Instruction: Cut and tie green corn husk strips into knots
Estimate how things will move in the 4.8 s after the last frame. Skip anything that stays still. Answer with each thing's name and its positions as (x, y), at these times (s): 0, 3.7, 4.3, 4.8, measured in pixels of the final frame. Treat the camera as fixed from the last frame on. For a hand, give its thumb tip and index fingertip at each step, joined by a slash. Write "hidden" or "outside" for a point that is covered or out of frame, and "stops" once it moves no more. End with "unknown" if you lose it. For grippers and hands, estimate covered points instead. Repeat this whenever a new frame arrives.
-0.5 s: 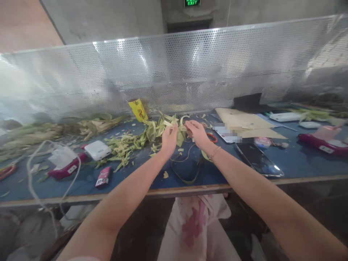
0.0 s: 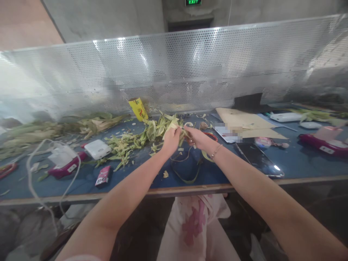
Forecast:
right hand: (181, 126)/(186, 134) (183, 128)/(184, 130) (188, 125)/(188, 127) (190, 128)/(189, 128)

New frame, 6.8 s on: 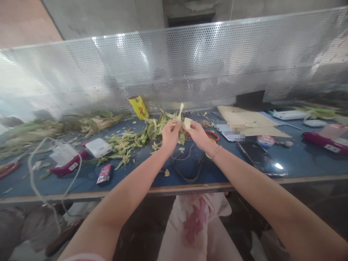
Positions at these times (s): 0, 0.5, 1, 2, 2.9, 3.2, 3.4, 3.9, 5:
pale green corn husk strip: (182, 123) (183, 124) (184, 127) (182, 128) (181, 126) (183, 125) (182, 127) (182, 127) (180, 138)
right hand: (180, 125)/(185, 128) (186, 124)/(190, 124) (184, 127)/(187, 129) (186, 126)/(188, 128) (189, 124)/(187, 126) (187, 126)/(185, 128) (187, 128)/(184, 130) (187, 128)/(183, 130) (183, 133)/(180, 138)

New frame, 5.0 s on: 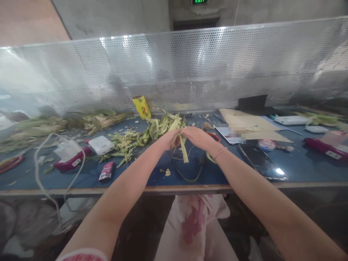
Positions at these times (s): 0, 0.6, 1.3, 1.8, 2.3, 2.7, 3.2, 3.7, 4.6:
pale green corn husk strip: (181, 138) (181, 137) (181, 134) (182, 136) (182, 134) (183, 134) (181, 135) (180, 133) (181, 131)
left hand: (184, 129)/(181, 134) (183, 127)/(180, 130) (179, 124)/(177, 128) (182, 128)/(178, 132) (186, 124)/(181, 131) (186, 123)/(182, 129) (182, 122)/(180, 127) (178, 120)/(176, 126) (180, 123)/(177, 125)
right hand: (184, 134)/(182, 138) (184, 134)/(183, 137) (184, 135)/(183, 139) (184, 136)/(183, 141) (184, 137)/(184, 141) (185, 137)/(189, 141) (185, 136)/(187, 141) (191, 130)/(189, 134) (188, 132)/(188, 135)

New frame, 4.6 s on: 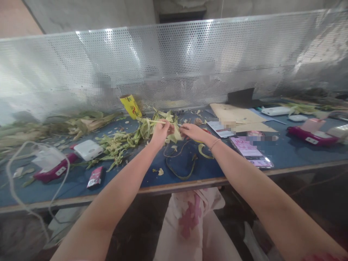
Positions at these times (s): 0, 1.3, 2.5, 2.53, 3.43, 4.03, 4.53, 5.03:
left hand: (171, 121)/(167, 123) (171, 121)/(169, 124) (176, 124)/(173, 128) (175, 124)/(173, 128) (178, 132)/(179, 131) (174, 127)/(171, 125) (173, 122)/(170, 125) (175, 125)/(171, 126)
right hand: (179, 129)/(179, 133) (178, 125)/(175, 124) (179, 125)/(180, 123) (179, 126)/(180, 123) (175, 128)/(175, 132) (181, 126)/(177, 129) (173, 136)/(173, 129) (176, 129)/(173, 128)

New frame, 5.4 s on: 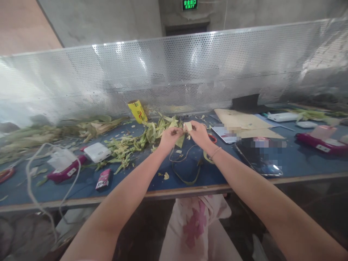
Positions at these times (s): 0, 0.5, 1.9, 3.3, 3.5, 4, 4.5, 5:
pale green corn husk strip: (183, 131) (182, 130) (179, 132) (181, 129) (178, 131) (177, 136) (179, 134) (182, 134)
right hand: (185, 126)/(186, 131) (186, 124)/(187, 131) (183, 129)/(180, 130) (182, 128)/(182, 130) (183, 131)/(178, 133) (179, 137)/(174, 139) (181, 130)/(180, 136) (183, 128)/(186, 133)

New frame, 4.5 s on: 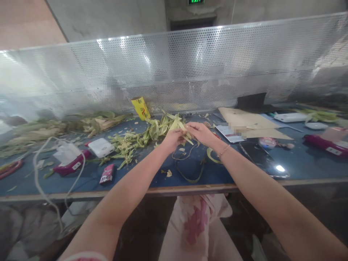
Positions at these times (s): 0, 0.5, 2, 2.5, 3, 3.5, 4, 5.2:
left hand: (188, 131)/(185, 133) (181, 132)/(182, 128) (186, 128)/(181, 131) (185, 128)/(181, 131) (187, 130)/(182, 132) (186, 135)/(181, 135) (183, 124)/(186, 132) (176, 120)/(175, 125)
right hand: (185, 127)/(184, 133) (188, 125)/(190, 131) (189, 129)/(191, 121) (186, 129)/(189, 132) (192, 126)/(197, 129) (193, 125)/(196, 128) (189, 126)/(192, 131) (194, 119)/(194, 122)

